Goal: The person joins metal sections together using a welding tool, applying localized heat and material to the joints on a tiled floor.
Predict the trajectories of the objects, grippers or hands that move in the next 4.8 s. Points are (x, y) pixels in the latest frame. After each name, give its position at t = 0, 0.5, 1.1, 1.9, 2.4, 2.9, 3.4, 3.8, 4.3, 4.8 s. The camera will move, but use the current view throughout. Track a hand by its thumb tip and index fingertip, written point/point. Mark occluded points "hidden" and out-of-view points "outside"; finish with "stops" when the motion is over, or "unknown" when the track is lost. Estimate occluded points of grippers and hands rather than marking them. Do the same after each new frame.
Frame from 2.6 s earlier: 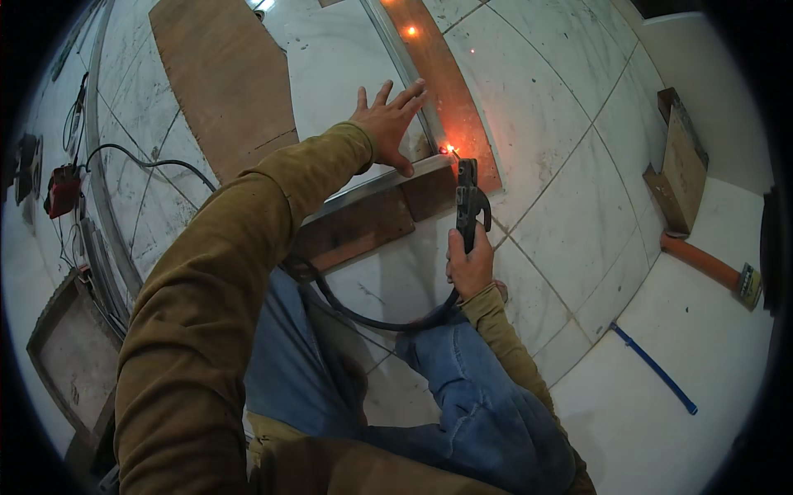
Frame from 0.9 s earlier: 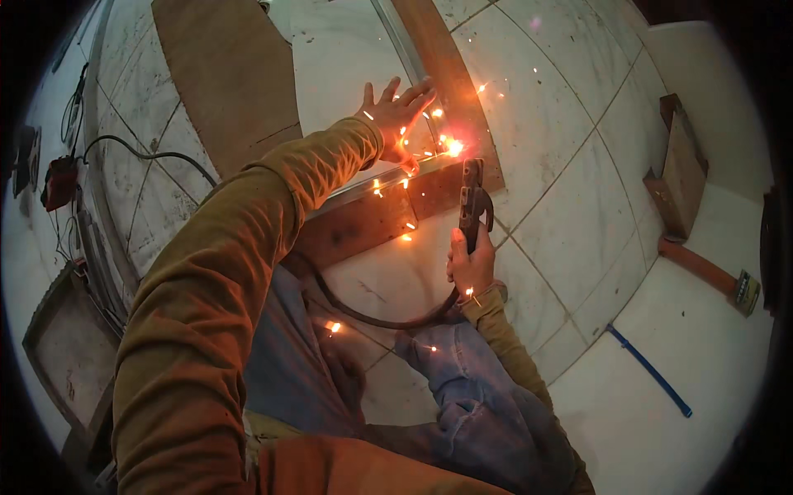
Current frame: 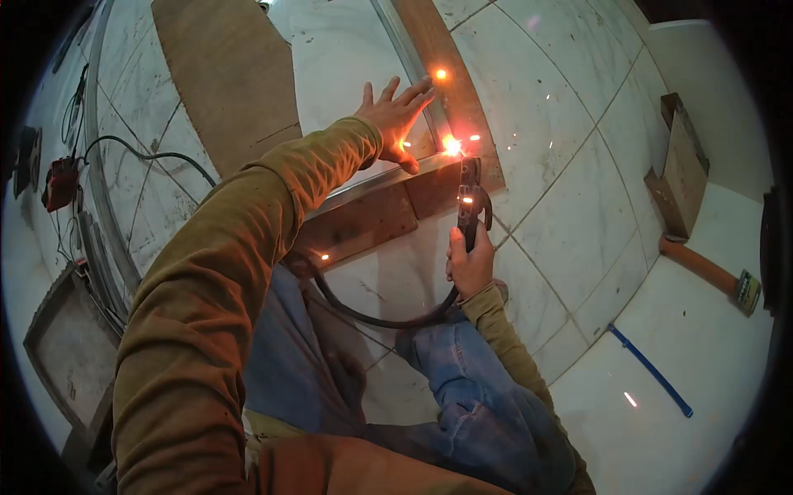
left hand: (407, 169)/(432, 91) (407, 169)/(428, 95) (406, 170)/(426, 97) (412, 169)/(430, 91) (410, 168)/(431, 93) (409, 168)/(431, 93) (406, 170)/(435, 91) (407, 169)/(432, 91) (382, 199)/(380, 158) (368, 199)/(358, 181)

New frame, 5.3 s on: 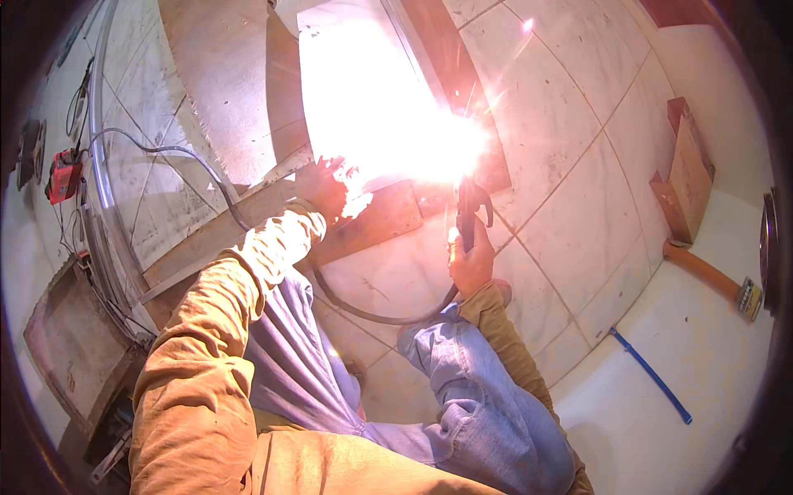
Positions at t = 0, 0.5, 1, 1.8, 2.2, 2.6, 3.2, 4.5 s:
right hand: (452, 233)/(461, 218) (461, 231)/(462, 227) (457, 226)/(458, 221) (456, 226)/(458, 221) (454, 225)/(457, 220) (462, 220)/(465, 218) (457, 227)/(460, 219) (456, 226)/(458, 221)

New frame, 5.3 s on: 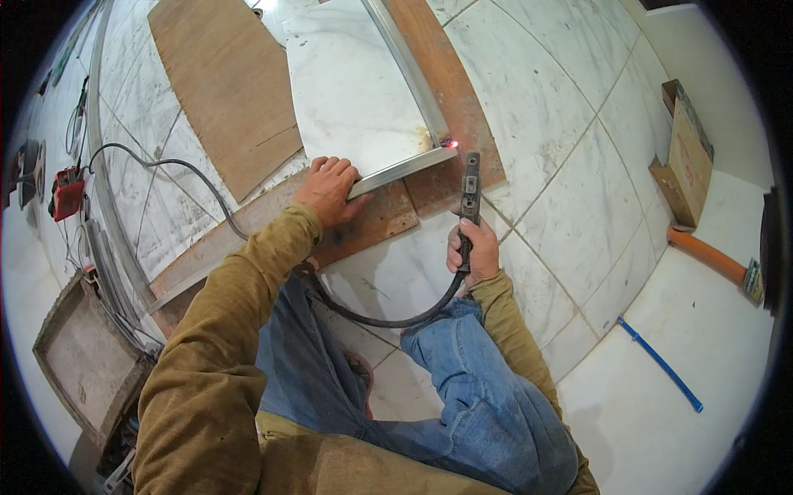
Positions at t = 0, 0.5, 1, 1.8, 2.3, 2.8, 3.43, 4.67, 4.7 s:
right hand: (463, 222)/(454, 210) (464, 219)/(457, 214) (483, 216)/(462, 212) (456, 221)/(463, 213) (456, 219)/(463, 212) (460, 219)/(476, 201) (459, 219)/(467, 210) stops

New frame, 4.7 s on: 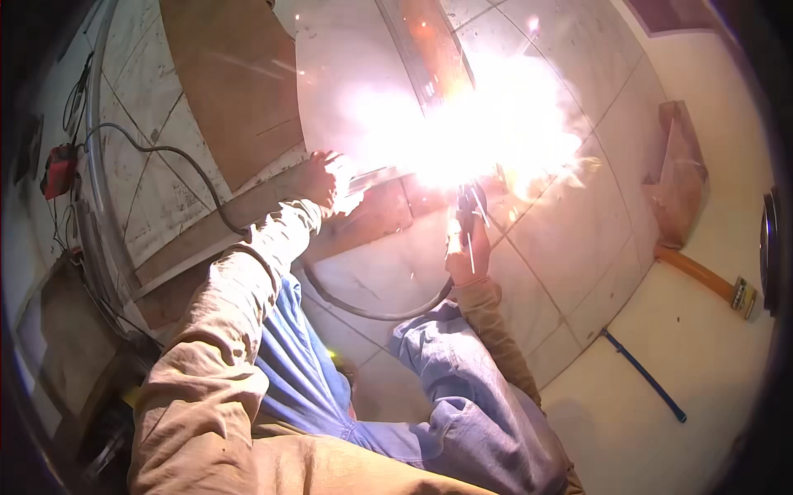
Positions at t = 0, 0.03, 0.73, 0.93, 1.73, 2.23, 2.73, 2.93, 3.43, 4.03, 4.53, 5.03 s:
right hand: (450, 223)/(461, 211) (452, 223)/(460, 213) (452, 225)/(460, 212) (450, 229)/(460, 211) (453, 227)/(453, 224) (451, 225)/(455, 217) (452, 227)/(453, 223) (451, 224)/(455, 215) (453, 227)/(452, 228) (450, 226)/(459, 209) (452, 224)/(453, 226) (451, 227)/(453, 224)

